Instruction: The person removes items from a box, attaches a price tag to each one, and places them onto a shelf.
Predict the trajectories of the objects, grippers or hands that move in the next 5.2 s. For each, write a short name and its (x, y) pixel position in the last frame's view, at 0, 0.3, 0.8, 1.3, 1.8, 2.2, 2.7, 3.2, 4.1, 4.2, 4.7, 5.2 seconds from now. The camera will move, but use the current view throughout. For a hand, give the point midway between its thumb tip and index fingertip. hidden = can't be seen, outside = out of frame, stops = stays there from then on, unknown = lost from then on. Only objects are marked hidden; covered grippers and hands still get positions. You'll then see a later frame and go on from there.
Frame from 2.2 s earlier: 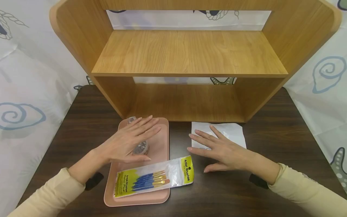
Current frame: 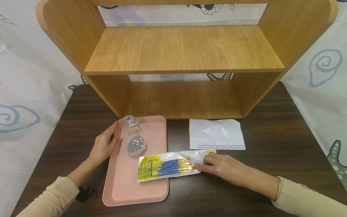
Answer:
yellow and clear pack of paintbrushes: (177, 165) (193, 166) (207, 167) stops
right hand: (195, 166) (211, 169) (227, 169) (228, 169) (225, 171) (231, 144) (233, 126) stops

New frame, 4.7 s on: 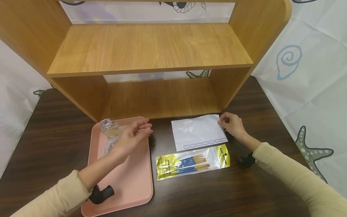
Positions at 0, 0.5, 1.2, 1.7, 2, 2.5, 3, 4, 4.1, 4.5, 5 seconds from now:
white sticker backing sheet: (198, 133) (198, 132) (197, 131) (195, 128) (195, 122) (194, 121) (194, 123) (197, 129) (197, 129) (195, 131) (195, 131)
small blue-bordered price sticker: (187, 146) (187, 146) (184, 146) (180, 144) (178, 136) (176, 134) (177, 137) (172, 139) (172, 138) (175, 141) (179, 154)
left hand: (144, 125) (162, 125) (168, 125) (163, 121) (163, 123) (170, 133) (170, 137) (165, 139) (164, 139) (167, 143) (173, 154)

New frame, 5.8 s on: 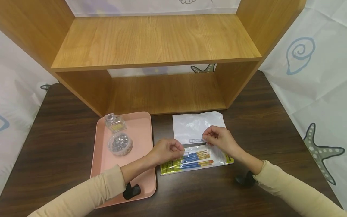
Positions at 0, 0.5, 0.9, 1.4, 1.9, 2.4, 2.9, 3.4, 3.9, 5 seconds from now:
right hand: (200, 137) (189, 151) (186, 155) (185, 156) (185, 158) stops

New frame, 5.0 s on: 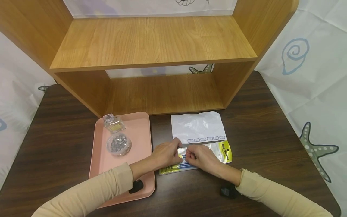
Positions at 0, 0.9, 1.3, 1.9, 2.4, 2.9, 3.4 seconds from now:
yellow and clear pack of paintbrushes: (191, 163) (191, 163) (191, 163) (195, 159) stops
right hand: (183, 159) (184, 158) (185, 156) (225, 100) (237, 79) stops

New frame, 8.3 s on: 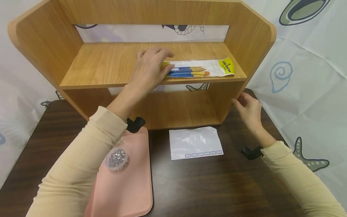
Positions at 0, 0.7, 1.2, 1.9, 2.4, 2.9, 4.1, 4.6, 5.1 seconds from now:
round clear container of silver pins: (117, 159) (117, 159) (117, 159) (117, 159) (117, 159) (117, 159) (117, 157) (136, 147) (181, 155)
left hand: (169, 61) (154, 86) (103, 124) (88, 145) (91, 146) stops
right hand: (230, 97) (230, 97) (229, 97) (229, 103) (202, 111) (136, 142) (112, 155) (133, 148) (179, 154)

